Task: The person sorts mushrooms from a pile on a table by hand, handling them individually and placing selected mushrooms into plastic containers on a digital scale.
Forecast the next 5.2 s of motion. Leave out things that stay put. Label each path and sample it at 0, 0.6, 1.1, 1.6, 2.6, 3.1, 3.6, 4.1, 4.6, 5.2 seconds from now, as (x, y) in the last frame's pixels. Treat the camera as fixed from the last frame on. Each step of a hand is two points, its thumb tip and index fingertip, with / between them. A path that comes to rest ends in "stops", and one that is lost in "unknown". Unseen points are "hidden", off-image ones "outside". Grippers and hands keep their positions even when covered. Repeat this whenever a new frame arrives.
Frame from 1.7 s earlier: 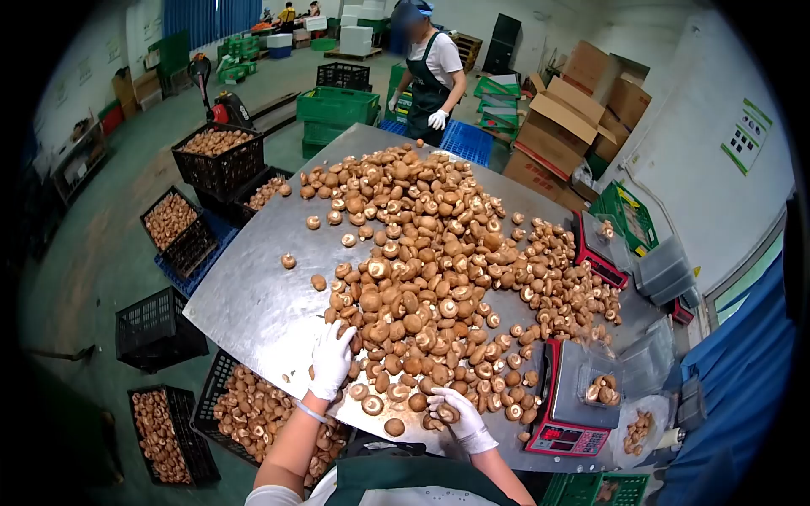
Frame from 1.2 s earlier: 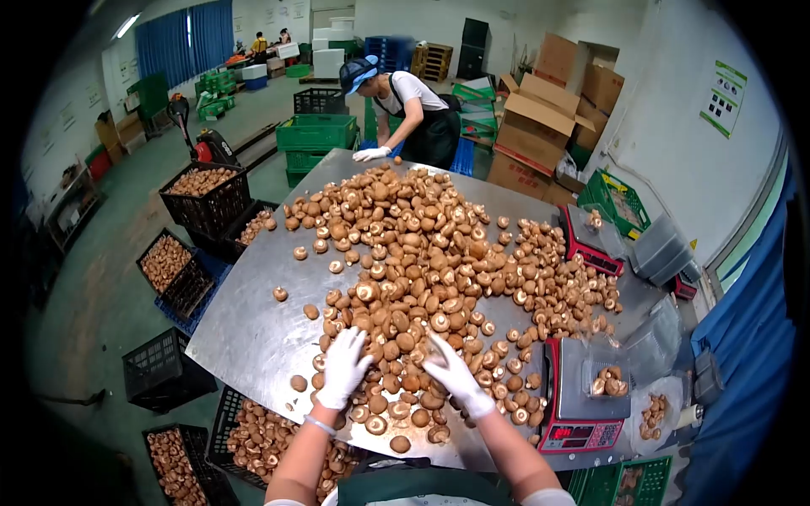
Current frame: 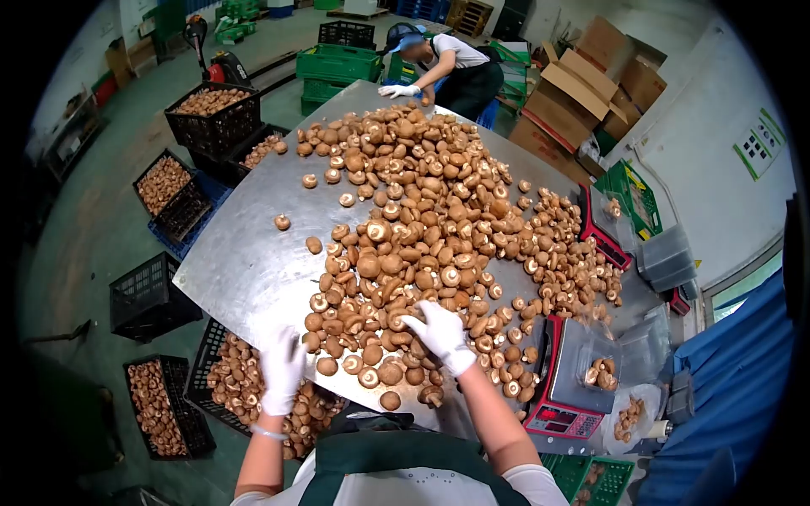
round brown mushroom: hidden (377, 319) (361, 317) hidden hidden hidden hidden hidden hidden hidden
brown mushroom: hidden hidden hidden hidden hidden hidden hidden hidden (334, 265) (276, 349)
left hand: (304, 349)/(296, 329) (368, 315)/(386, 307) (340, 308)/(374, 310) (391, 335)/(397, 315) (313, 336)/(321, 328) (318, 358)/(324, 350) (320, 352)/(342, 348) (255, 362)/(245, 349) (338, 269)/(326, 253) (261, 338)/(275, 329)
right hand: (402, 323)/(417, 311) (413, 331)/(416, 299) (421, 323)/(401, 313) (402, 332)/(391, 315) (527, 341)/(534, 331) (426, 332)/(441, 309) (369, 323)/(371, 286) (426, 302)/(434, 289) (368, 240)/(371, 222) (317, 268)/(316, 263)

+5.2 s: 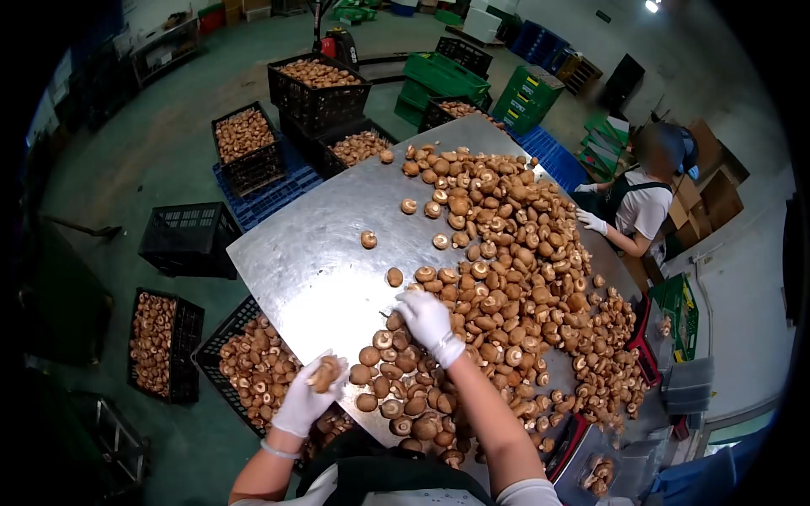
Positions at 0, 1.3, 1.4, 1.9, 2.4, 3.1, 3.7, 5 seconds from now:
left hand: (315, 359)/(330, 351) (404, 349)/(410, 336) (397, 349)/(403, 336) (269, 380)/(260, 363) (324, 377)/(321, 359) (355, 414)/(347, 377) (400, 424)/(406, 384) (426, 380)/(433, 352)
right hand: (399, 311)/(398, 304) (425, 339)/(417, 328) (423, 343)/(415, 332) (343, 434)/(339, 410) outside (487, 498)/(491, 450) (421, 431)/(424, 410) (456, 415)/(462, 403)

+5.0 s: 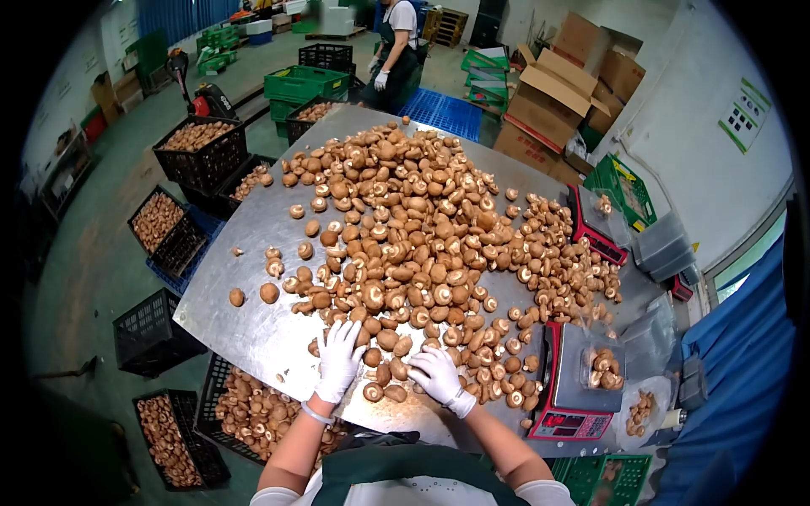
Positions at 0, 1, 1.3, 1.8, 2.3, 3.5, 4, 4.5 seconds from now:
large brown mushroom: hidden (374, 354) (374, 354) (366, 343) (345, 344) hidden hidden hidden
left hand: (365, 351)/(356, 322) (312, 388)/(308, 376) (353, 375)/(350, 359) (362, 351)/(364, 335) (328, 340)/(354, 348) (246, 305)/(235, 288) (227, 405)/(211, 401) (282, 366)/(264, 351)
right hand: (411, 370)/(411, 358) (392, 305)/(393, 281) (396, 319)/(393, 301) (399, 342)/(401, 336) (355, 364)/(355, 329) (397, 350)/(401, 333) (399, 338)/(403, 321) (441, 339)/(447, 321)

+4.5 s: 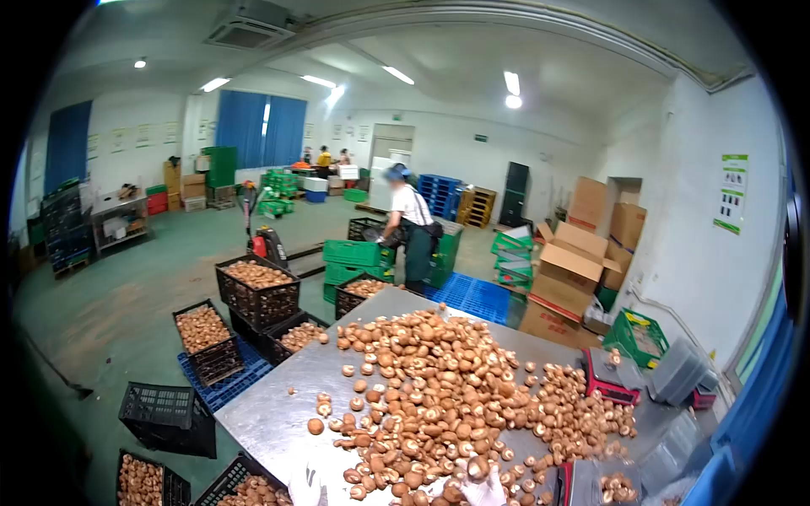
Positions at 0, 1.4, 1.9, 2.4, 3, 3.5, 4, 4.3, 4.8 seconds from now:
left hand: (322, 477)/(309, 462) outside outside (592, 498)/(591, 499) (591, 502)/(591, 498) outside outside outside outside
right hand: (463, 475)/(469, 463) (661, 477)/(661, 472) (657, 472)/(658, 464) (657, 454)/(646, 457) (634, 497)/(627, 503) unknown

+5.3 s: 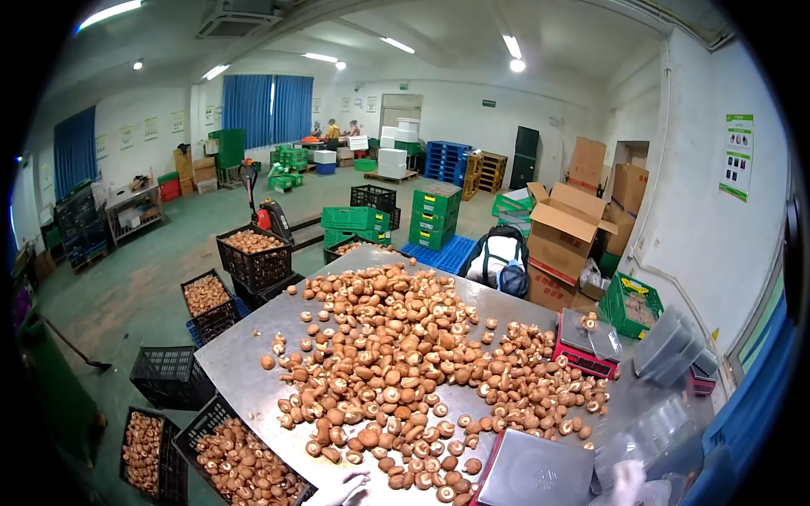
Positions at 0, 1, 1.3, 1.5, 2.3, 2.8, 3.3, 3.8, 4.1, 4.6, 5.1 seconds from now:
clear plastic clamshell container: (620, 466) (537, 475) stops
brown mushroom: hidden hidden hidden hidden (283, 414) (283, 420) (256, 422) hidden hidden hidden hidden
large brown mushroom: hidden hidden hidden hidden hidden hidden hidden (369, 430) (339, 440) hidden hidden
left hand: (359, 479)/(367, 474) (270, 431)/(278, 426) (235, 404)/(244, 390) (235, 422)/(247, 419) (274, 405)/(273, 396) (288, 430)/(287, 415) (250, 421)/(261, 416) (287, 431)/(290, 419) (319, 442)/(325, 427) (280, 437)/(282, 421) (322, 441)/(326, 428)
right hand: (630, 466)/(627, 467) (411, 480)/(417, 472) (385, 473)/(390, 466) (377, 475)/(383, 468) (342, 434)/(347, 430) (326, 416)/(331, 402) (314, 441)/(310, 446) (370, 437)/(375, 429) (346, 449)/(340, 447) (338, 440)/(345, 423) (347, 435)/(356, 418)

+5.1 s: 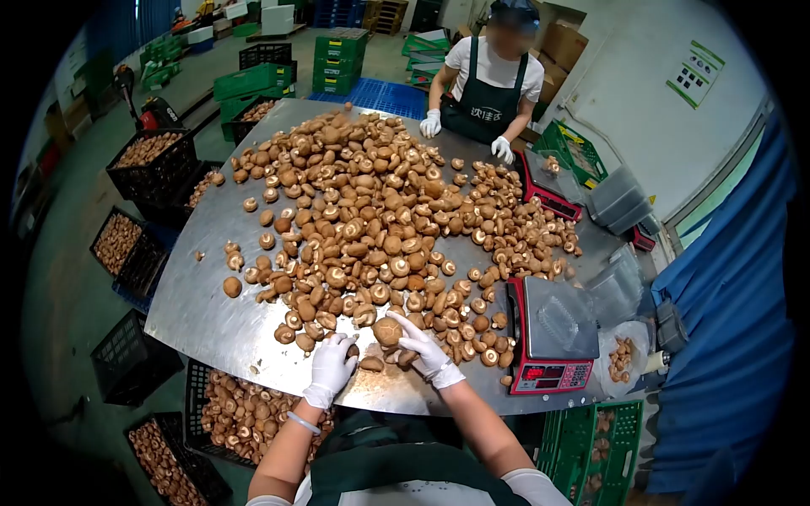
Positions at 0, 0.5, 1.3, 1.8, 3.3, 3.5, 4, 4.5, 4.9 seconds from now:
handful of brown mushrooms: (401, 354) (573, 300) (563, 324) stops
large round brown mushroom: (387, 331) (334, 341) (330, 361) (320, 363) hidden hidden hidden hidden hidden
left hand: (355, 358)/(352, 340) (319, 340)/(334, 341) (306, 344)/(330, 337) (323, 378)/(309, 340) (286, 399)/(277, 384) (235, 380)/(225, 367) (224, 232)/(223, 231) (332, 190)/(328, 185) (343, 197)/(346, 194)
right hand: (397, 341)/(388, 314) (582, 291)/(579, 284) (376, 370)/(374, 352) (359, 360)/(345, 359) (446, 336)/(452, 317) (449, 321)/(455, 306) (448, 220)/(457, 203) (418, 180)/(425, 170) (398, 196)/(393, 192)

